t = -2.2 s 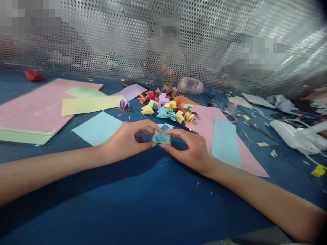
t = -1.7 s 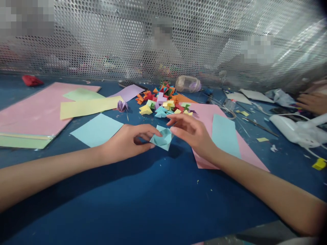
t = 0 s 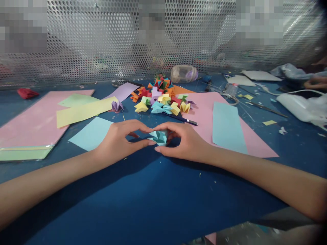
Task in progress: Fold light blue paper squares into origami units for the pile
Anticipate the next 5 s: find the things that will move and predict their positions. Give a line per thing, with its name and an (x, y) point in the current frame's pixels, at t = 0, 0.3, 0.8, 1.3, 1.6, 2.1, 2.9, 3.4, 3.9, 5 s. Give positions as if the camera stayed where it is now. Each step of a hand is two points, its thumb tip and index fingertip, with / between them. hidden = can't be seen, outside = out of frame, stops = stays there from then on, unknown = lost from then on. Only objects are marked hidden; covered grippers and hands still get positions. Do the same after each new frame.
small light blue origami unit: (159, 138) (159, 137) (158, 133) (157, 131) (157, 131) (156, 134) (158, 137) (154, 132) (153, 133) (149, 138)
left hand: (154, 141)/(152, 133) (153, 142)/(150, 138) (154, 138)/(150, 130) (154, 138)/(151, 136) (154, 137)/(151, 136) (153, 140)/(150, 134) (150, 145)/(154, 132) (150, 139)/(151, 129) (150, 142)/(150, 124) (150, 143)/(152, 135)
right hand: (159, 149)/(153, 132) (159, 149)/(155, 126) (160, 140)/(157, 130) (160, 137)/(160, 135) (160, 136)/(161, 133) (158, 139)/(159, 137) (155, 145)/(154, 138) (159, 139)/(158, 135) (158, 141)/(159, 131) (159, 144)/(147, 144)

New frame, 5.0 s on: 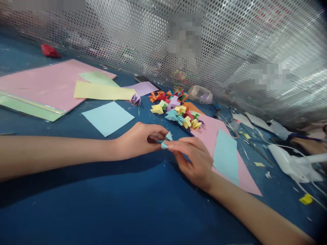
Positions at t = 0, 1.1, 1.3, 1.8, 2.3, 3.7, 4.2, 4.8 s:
small light blue origami unit: (166, 140) (167, 141) (166, 140) (167, 145) (170, 145) (176, 146) (177, 148) (170, 146)
left hand: (165, 145)/(168, 138) (168, 149)/(170, 140) (168, 150)/(169, 142) (174, 136)/(169, 140) (172, 140)/(168, 142) (174, 142)/(164, 144) (172, 144)/(165, 148) (171, 140)/(164, 145)
right hand: (173, 149)/(168, 146) (166, 149)/(169, 142) (167, 145)/(169, 142) (171, 142)/(170, 141) (172, 141)/(173, 143) (175, 145)/(179, 132) (178, 144)/(186, 137) (173, 147)/(178, 132)

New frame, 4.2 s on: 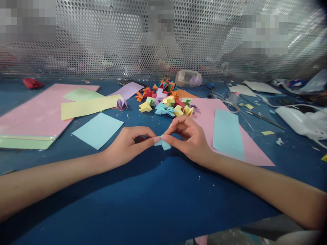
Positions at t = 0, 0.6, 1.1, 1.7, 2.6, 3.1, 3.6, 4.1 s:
small light blue origami unit: (162, 143) (156, 142) (156, 144) (158, 137) (175, 112) (184, 99) stops
light blue paper square: (98, 130) (98, 130) (98, 130) (98, 130) (112, 130) (144, 119) (159, 133) (158, 126)
left hand: (158, 139)/(154, 145) (158, 136)/(153, 142) (161, 141)/(154, 144) (161, 143)/(156, 134) (113, 138)/(119, 118) (137, 118)/(137, 112) (155, 147)/(166, 138) (158, 135)/(158, 126)
right hand: (164, 138)/(171, 129) (161, 142)/(164, 126) (162, 146)/(164, 135) (160, 139)/(166, 136) (177, 115)/(178, 97) (179, 112)/(178, 103) (167, 127)/(168, 106) (170, 122)/(174, 102)

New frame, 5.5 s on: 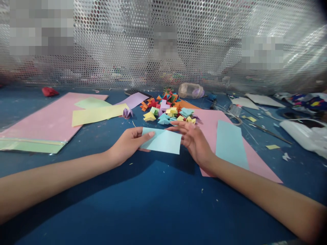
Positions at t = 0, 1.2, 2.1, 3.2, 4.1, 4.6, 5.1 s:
light blue paper square: (161, 141) (164, 132) (165, 132) (154, 158) (151, 165) (161, 143) (164, 142)
left hand: (157, 132)/(156, 135) (156, 138)/(150, 133) (155, 136)/(150, 131) (161, 152)/(158, 138) (161, 143)/(154, 151) (158, 138)/(152, 144) (162, 137)/(159, 145)
right hand: (187, 122)/(171, 124) (172, 130)/(173, 126) (174, 128)/(174, 124) (164, 150)/(163, 135) (163, 149)/(161, 139) (171, 133)/(174, 127) (166, 143)/(165, 137)

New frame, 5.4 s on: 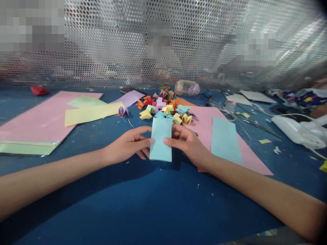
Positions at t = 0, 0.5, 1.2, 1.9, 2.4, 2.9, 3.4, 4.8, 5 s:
light blue paper square: (161, 139) (160, 144) (159, 134) (158, 136) (160, 139) (160, 136) (158, 142) (156, 130) (150, 133)
left hand: (158, 140)/(161, 135) (152, 136)/(159, 131) (155, 136)/(153, 125) (157, 140)/(152, 147) (157, 147)/(155, 153) (158, 147)/(155, 151) (155, 141)/(152, 147) (157, 141)/(151, 141) (159, 145)/(150, 144)
right hand: (163, 139)/(161, 130) (162, 141)/(163, 130) (162, 139)/(163, 128) (166, 135)/(168, 122) (167, 134)/(173, 119) (163, 144)/(169, 121) (161, 148)/(162, 125) (169, 139)/(166, 119) (167, 137)/(167, 127)

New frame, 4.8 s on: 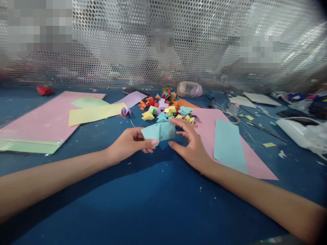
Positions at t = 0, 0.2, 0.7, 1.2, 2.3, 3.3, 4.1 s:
light blue paper square: (159, 131) (153, 135) (146, 137) (152, 138) (150, 141) (144, 140) (147, 139)
left hand: (160, 142)/(154, 142) (161, 147)/(152, 145) (140, 119)/(141, 124) (154, 144)/(150, 124) (146, 152)/(149, 153) (140, 174)/(152, 160) (141, 179)/(152, 157)
right hand: (171, 141)/(169, 121) (170, 138)/(170, 129) (166, 151)/(165, 151) (162, 156)/(157, 154) (157, 148)/(158, 138) (153, 144)/(154, 136) (158, 139)/(158, 135)

